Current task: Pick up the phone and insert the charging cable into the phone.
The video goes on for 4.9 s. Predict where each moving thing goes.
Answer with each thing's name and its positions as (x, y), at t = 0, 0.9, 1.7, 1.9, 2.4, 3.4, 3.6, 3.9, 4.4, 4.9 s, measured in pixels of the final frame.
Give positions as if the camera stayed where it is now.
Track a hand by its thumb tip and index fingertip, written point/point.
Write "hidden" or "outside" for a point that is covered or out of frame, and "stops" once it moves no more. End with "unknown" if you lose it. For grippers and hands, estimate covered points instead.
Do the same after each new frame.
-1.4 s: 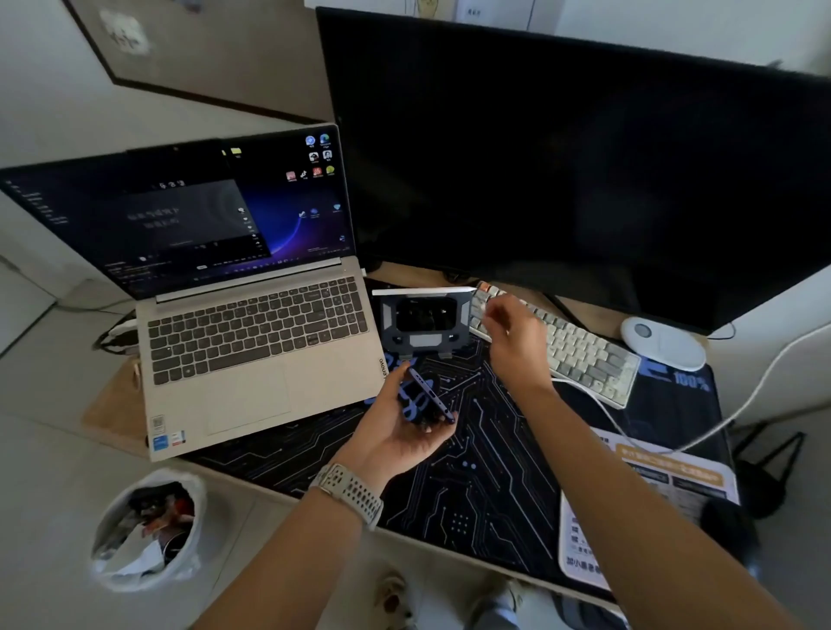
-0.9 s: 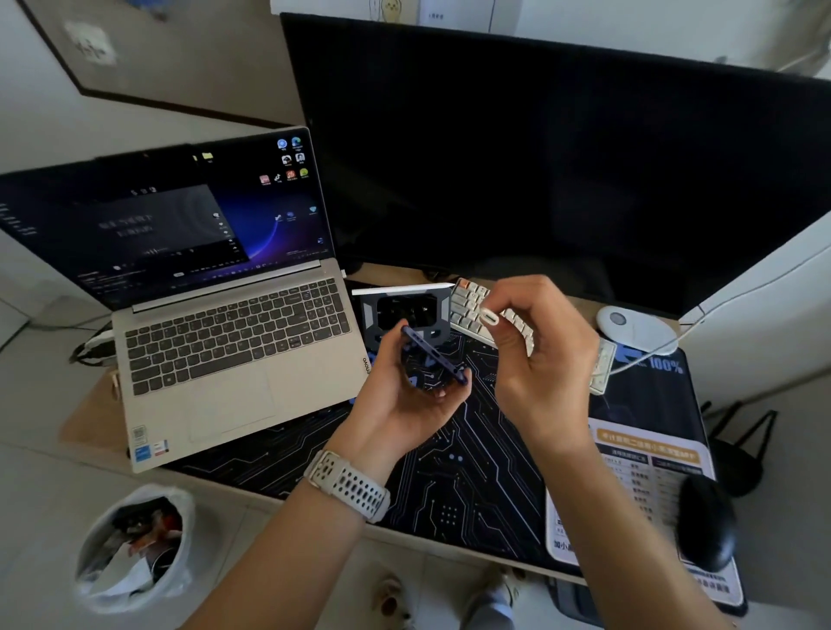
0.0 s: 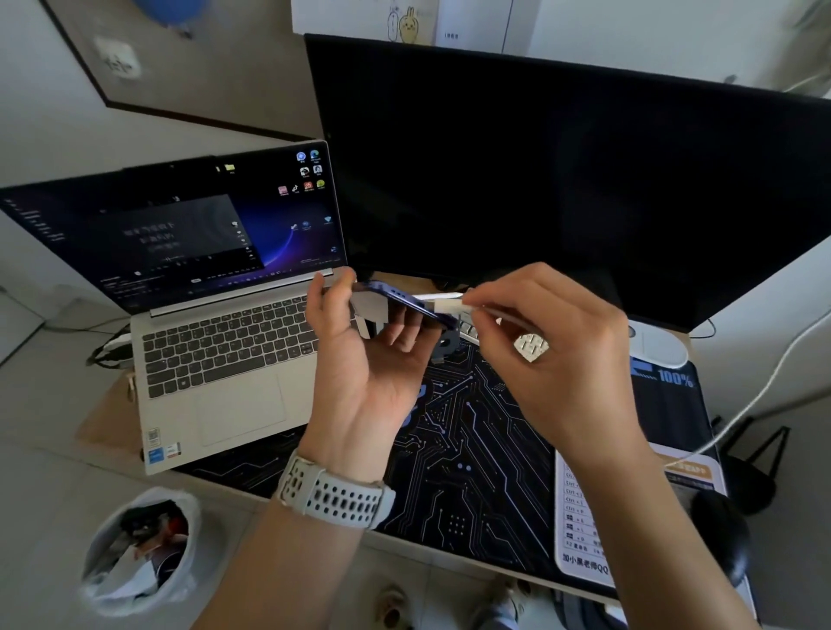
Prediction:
smartphone with dark blue frame: (400, 312) (399, 319) (414, 341) (413, 345) (419, 328) (459, 294) (470, 297) (472, 300) (473, 323) (484, 316)
white charging cable: (682, 460) (661, 437) (646, 464) (652, 472) (668, 462) (671, 454) (684, 453) (683, 450) (688, 472) (692, 457)
left hand: (360, 263)/(368, 270) (384, 275)/(347, 267) (407, 302)/(384, 293) (411, 301)/(384, 290) (417, 293)/(384, 301) (428, 268)/(469, 273) (429, 267)/(475, 270) (432, 265)/(480, 273) (434, 247)/(452, 252) (440, 255)/(486, 254)
right hand: (481, 303)/(468, 295) (486, 322)/(477, 330) (488, 377)/(476, 380) (475, 356)/(472, 368) (501, 369)/(497, 373) (548, 346)/(504, 327) (589, 317)/(511, 305) (587, 318)/(511, 309) (579, 333)/(507, 326) (588, 331)/(517, 324)

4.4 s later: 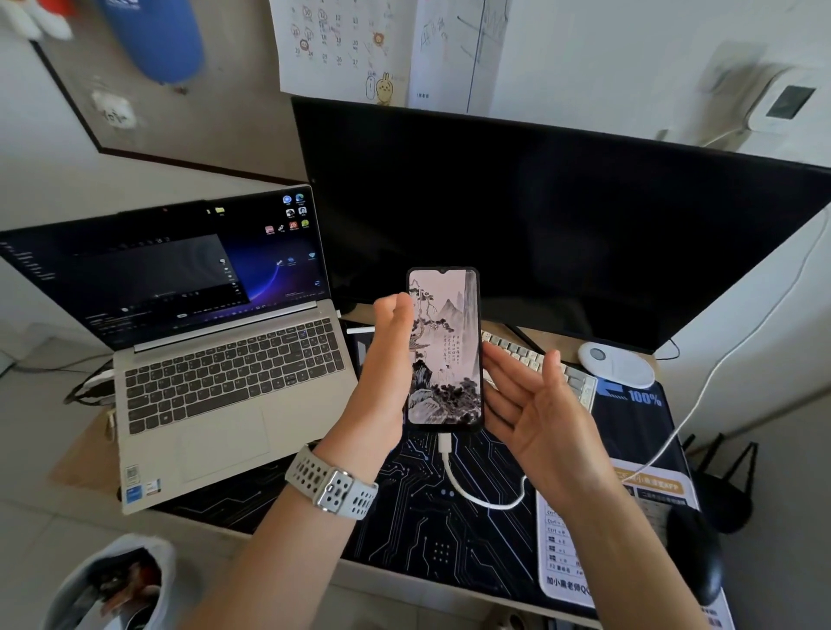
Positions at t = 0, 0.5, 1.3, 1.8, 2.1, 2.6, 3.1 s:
smartphone with dark blue frame: (444, 348) (453, 341) (456, 372) (452, 427) (448, 447) stops
white charging cable: (634, 474) (636, 460) (631, 475) (605, 470) (593, 468) stops
left hand: (406, 281)/(424, 284) (413, 287)/(452, 286) (433, 321)/(456, 321) (449, 397)/(457, 397) (448, 420)/(449, 427) (453, 425)/(448, 436) (446, 421)/(449, 419)
right hand: (539, 354)/(477, 350) (547, 352)/(487, 349) (535, 378)/(488, 373) (505, 430)/(479, 431) (486, 446)/(469, 452) (468, 445)/(464, 456) (484, 444)/(475, 439)

